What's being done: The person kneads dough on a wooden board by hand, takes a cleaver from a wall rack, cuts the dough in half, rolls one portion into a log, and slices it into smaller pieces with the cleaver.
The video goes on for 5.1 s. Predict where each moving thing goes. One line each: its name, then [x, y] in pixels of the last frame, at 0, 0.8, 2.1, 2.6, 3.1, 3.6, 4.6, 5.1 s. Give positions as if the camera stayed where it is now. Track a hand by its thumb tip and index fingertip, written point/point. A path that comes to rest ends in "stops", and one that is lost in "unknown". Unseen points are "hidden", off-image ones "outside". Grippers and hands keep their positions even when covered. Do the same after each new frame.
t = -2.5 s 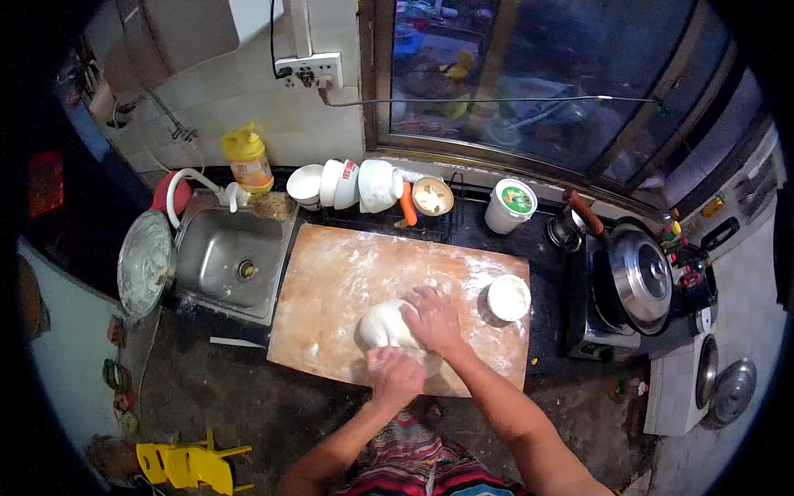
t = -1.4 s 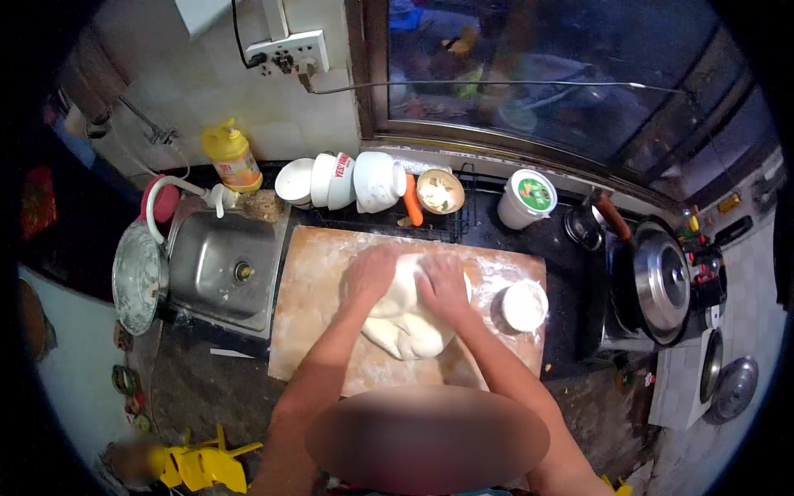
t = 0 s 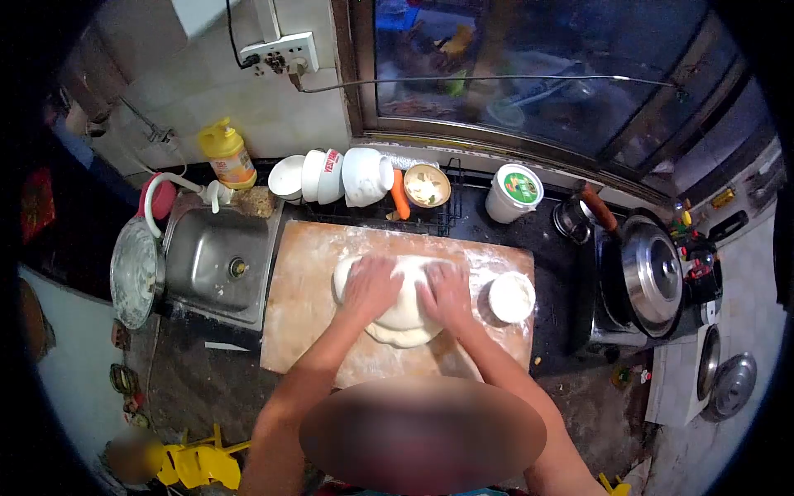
large lump of white dough: [401, 298] [388, 339] [404, 324] [399, 293] [396, 344] [402, 339] [405, 345] [397, 298]
left hand: [398, 276]/[390, 268] [418, 347]/[408, 315] [425, 346]/[423, 332] [393, 265]/[391, 240] [410, 359]/[417, 348] [400, 342]/[392, 318] [403, 346]/[391, 325] [392, 285]/[381, 268]
right hand: [420, 286]/[426, 268] [422, 373]/[435, 320] [441, 343]/[445, 338] [391, 291]/[402, 296] [423, 298]/[429, 280] [404, 350]/[407, 328] [425, 355]/[425, 332] [408, 288]/[410, 270]

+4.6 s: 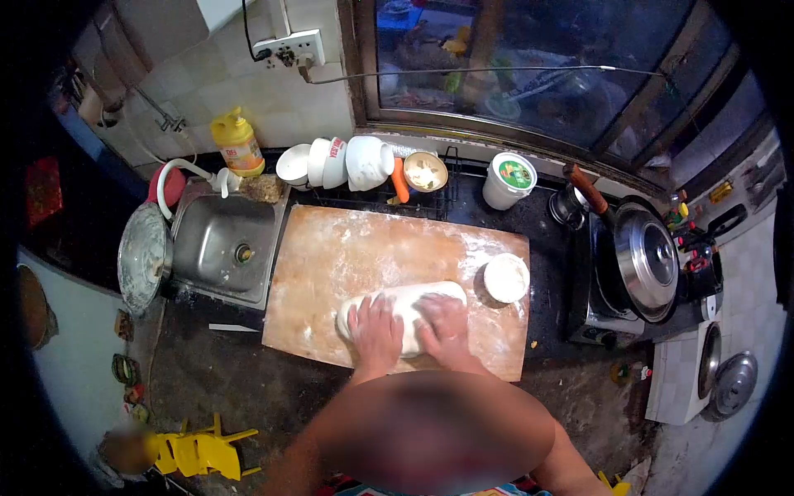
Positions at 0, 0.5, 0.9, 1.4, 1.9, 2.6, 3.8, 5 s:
large lump of white dough: [402, 317] [395, 274] [393, 260] [397, 315] [387, 264] [389, 304] [391, 297] [361, 283]
left hand: [400, 318]/[389, 299] [391, 262]/[381, 246] [383, 223]/[377, 227] [413, 334]/[401, 311] [400, 247]/[391, 231] [397, 356]/[393, 334] [400, 302]/[388, 281] [358, 303]/[344, 294]
right hand: [421, 328]/[421, 305] [406, 265]/[408, 248] [406, 222]/[412, 218] [425, 354]/[426, 306] [417, 272]/[426, 236] [400, 324]/[396, 301] [406, 355]/[403, 324] [392, 300]/[380, 307]

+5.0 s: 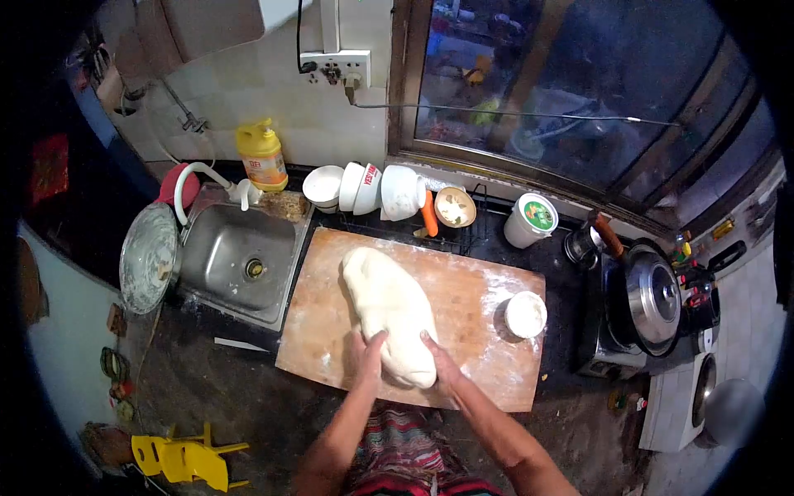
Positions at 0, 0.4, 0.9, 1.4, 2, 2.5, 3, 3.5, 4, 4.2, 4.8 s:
large lump of white dough: [390, 314] [429, 328] [420, 312] [429, 340] [434, 336] [422, 298] [435, 341] [428, 320] [423, 292] [425, 313] [407, 339]
left hand: [387, 334]/[370, 323] [468, 352]/[452, 337] [413, 261]/[387, 240] [441, 354]/[441, 341] [435, 331]/[422, 311] [410, 235]/[405, 240] [444, 351]/[432, 327] [438, 320]/[427, 295] [432, 245]/[421, 248] [439, 271]/[420, 269] [420, 341]/[414, 317]
right hand: [422, 333]/[407, 339] [476, 364]/[483, 353] [397, 317]/[407, 324] [466, 291]/[455, 298] [432, 329]/[436, 306] [431, 238]/[434, 243] [448, 393]/[452, 363] [445, 334]/[448, 295] [438, 272]/[452, 253] [436, 346]/[445, 316] [440, 373]/[446, 323]

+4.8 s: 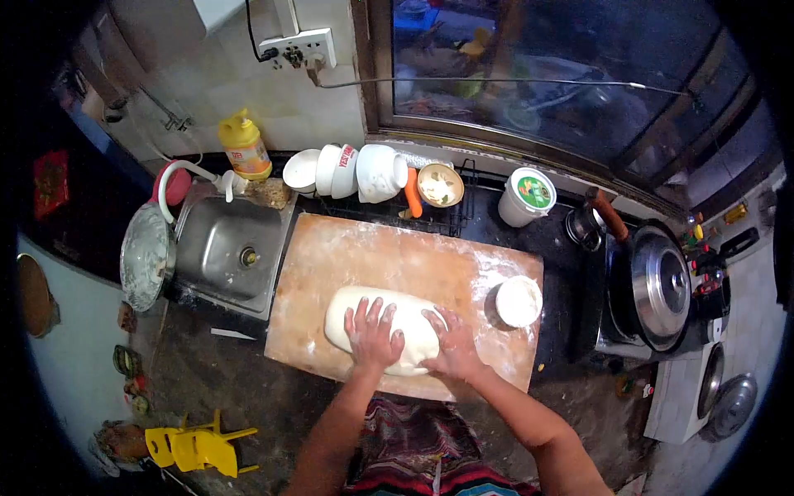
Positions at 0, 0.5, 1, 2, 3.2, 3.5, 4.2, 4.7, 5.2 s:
large lump of white dough: [386, 329] [381, 291] [399, 314] [419, 284] [413, 289] [412, 290] [414, 325] [399, 270] [412, 329]
left hand: [400, 331]/[392, 306] [348, 292]/[336, 285] [420, 327]/[401, 300] [418, 242]/[408, 232] [400, 239]/[393, 243] [403, 231]/[398, 235] [423, 341]/[412, 313] [410, 229]/[402, 228] [405, 306]/[394, 293]
right hand: [422, 364]/[427, 312] [412, 308]/[434, 280] [418, 347]/[411, 344] [400, 278]/[405, 287] [411, 234]/[417, 236] [412, 232]/[418, 236] [434, 361]/[427, 319] [421, 263]/[430, 229] [431, 384]/[435, 354]

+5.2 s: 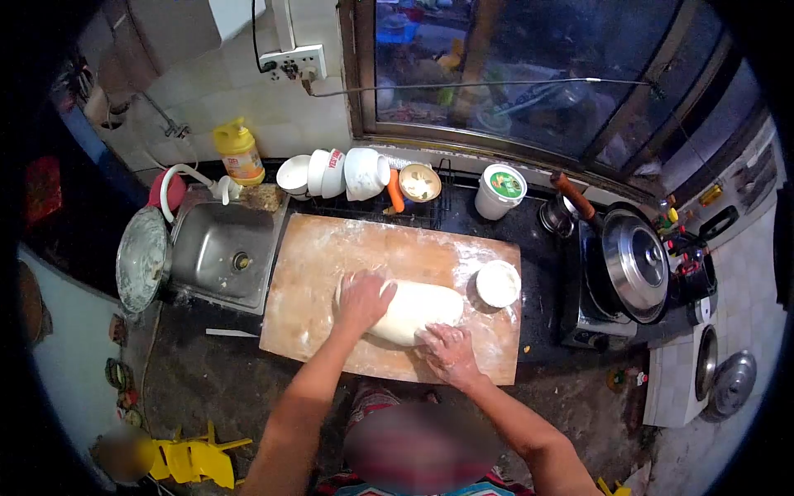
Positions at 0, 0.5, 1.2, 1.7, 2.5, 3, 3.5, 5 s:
large lump of white dough: [399, 309] [392, 295] [386, 281] [383, 308] [373, 283] [410, 289] [405, 278] [404, 264]
left hand: [391, 287]/[382, 278] [380, 290]/[368, 272] [380, 245]/[372, 242] [401, 323]/[391, 299] [367, 302]/[355, 301] [433, 305]/[428, 294] [406, 234]/[395, 215] [397, 218]/[393, 214]
right hand: [421, 360]/[422, 331] [403, 295]/[411, 270] [402, 275]/[409, 261] [414, 347]/[426, 300] [405, 290]/[402, 300] [443, 311]/[445, 311] [395, 269]/[402, 281] [415, 217]/[417, 219]

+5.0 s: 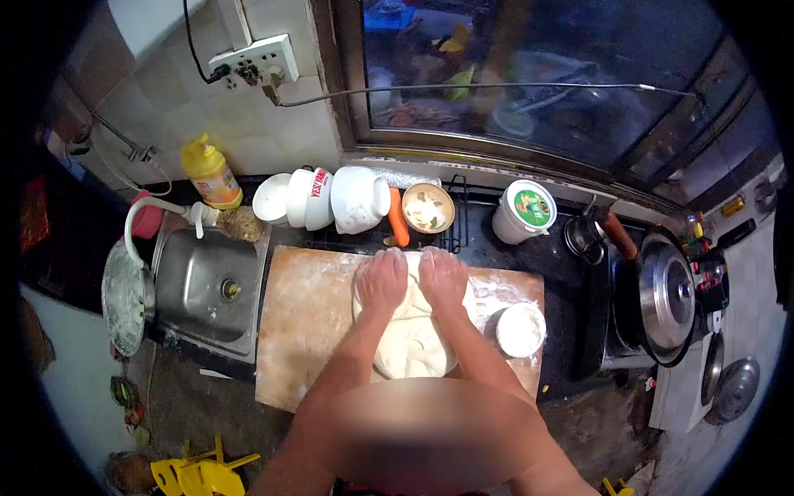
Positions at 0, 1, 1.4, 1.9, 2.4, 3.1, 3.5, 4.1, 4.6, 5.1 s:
large lump of white dough: [412, 315] [419, 358] [417, 302] [420, 368] [414, 400] [399, 405] [409, 394] [412, 310] [400, 374] [381, 374]
left hand: [401, 259]/[397, 251] [434, 359]/[421, 334] [417, 261]/[409, 251] [413, 404]/[409, 381] [440, 412]/[438, 389] [432, 429]/[429, 409] [414, 422]/[412, 401] [414, 271]/[408, 264] [419, 375]/[412, 348] [371, 401]/[364, 389]
right hand: [425, 257]/[427, 257] [436, 360]/[437, 332] [434, 262]/[435, 263] [436, 403]/[439, 386] [507, 356]/[512, 339] [452, 328]/[449, 321] [432, 427]/[436, 398] [445, 275]/[450, 271] [427, 420]/[422, 392] [421, 404]/[429, 360]

